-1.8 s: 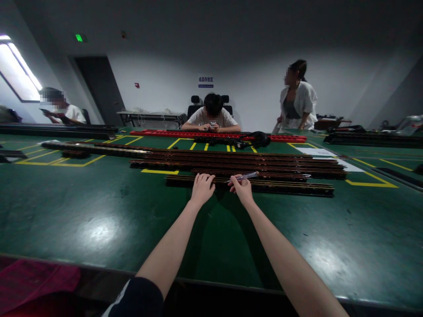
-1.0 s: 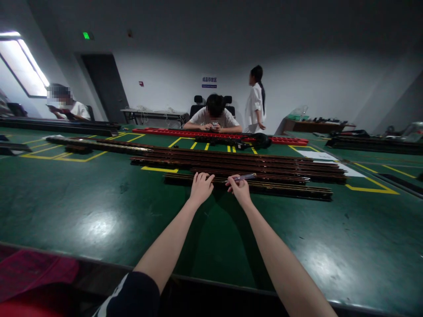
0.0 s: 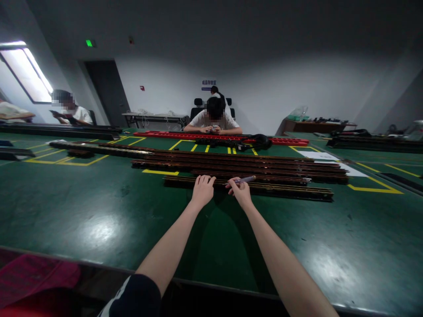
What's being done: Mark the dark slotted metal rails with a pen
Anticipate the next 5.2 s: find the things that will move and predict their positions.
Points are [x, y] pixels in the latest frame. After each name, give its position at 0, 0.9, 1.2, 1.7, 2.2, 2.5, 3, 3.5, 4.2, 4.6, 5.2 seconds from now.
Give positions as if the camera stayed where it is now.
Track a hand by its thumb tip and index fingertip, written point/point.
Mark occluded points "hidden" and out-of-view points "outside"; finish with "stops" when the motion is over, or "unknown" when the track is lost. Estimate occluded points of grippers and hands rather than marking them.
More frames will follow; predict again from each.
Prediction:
short bundle of dark slotted metal rails: [248, 188] [241, 188] [241, 187] [241, 187] [240, 188] [241, 188] [239, 188] [239, 187] [236, 187] stops

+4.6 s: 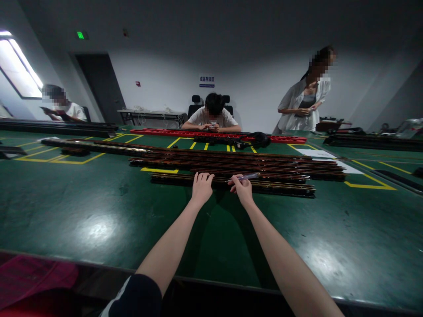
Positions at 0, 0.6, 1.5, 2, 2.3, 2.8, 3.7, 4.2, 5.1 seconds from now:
short bundle of dark slotted metal rails: [233, 184] [232, 184] [232, 185] [231, 185] [231, 184] [231, 184] [232, 184] [230, 184] [223, 183]
left hand: [207, 183]/[214, 176] [208, 183]/[214, 175] [216, 184]/[214, 176] [216, 184]/[214, 176] [216, 184]/[214, 176] [216, 183]/[214, 176] [216, 183]/[215, 177] [213, 183]/[214, 177] [208, 182]/[213, 176]

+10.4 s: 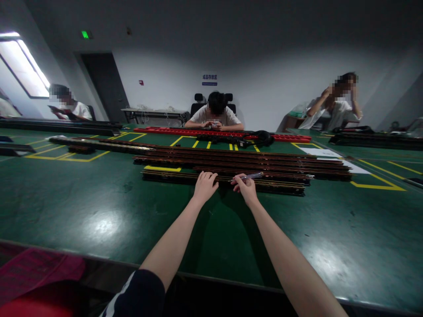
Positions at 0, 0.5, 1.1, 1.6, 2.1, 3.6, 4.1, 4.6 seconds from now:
short bundle of dark slotted metal rails: [223, 182] [223, 182] [221, 182] [220, 182] [219, 182] [214, 181] stops
left hand: [217, 182]/[218, 175] [216, 181]/[218, 176] [215, 181]/[217, 175] [214, 180]/[218, 176] [213, 180]/[218, 176] [208, 181]/[215, 175] [216, 182]/[219, 175] [217, 181]/[219, 177]

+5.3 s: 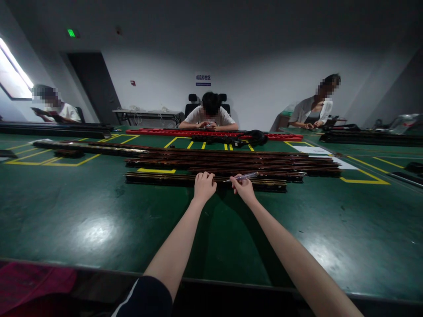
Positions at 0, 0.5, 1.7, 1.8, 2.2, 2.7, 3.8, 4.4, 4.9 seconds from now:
translucent purple pen: [243, 177] [245, 177] [252, 177] [252, 177] [251, 177] [253, 177] [248, 177] stops
right hand: [230, 176]/[233, 183] [231, 175]/[234, 183] [238, 174]/[240, 181] [238, 174]/[240, 182] [238, 175]/[240, 182] [239, 173]/[241, 182] [235, 177]/[236, 182] stops

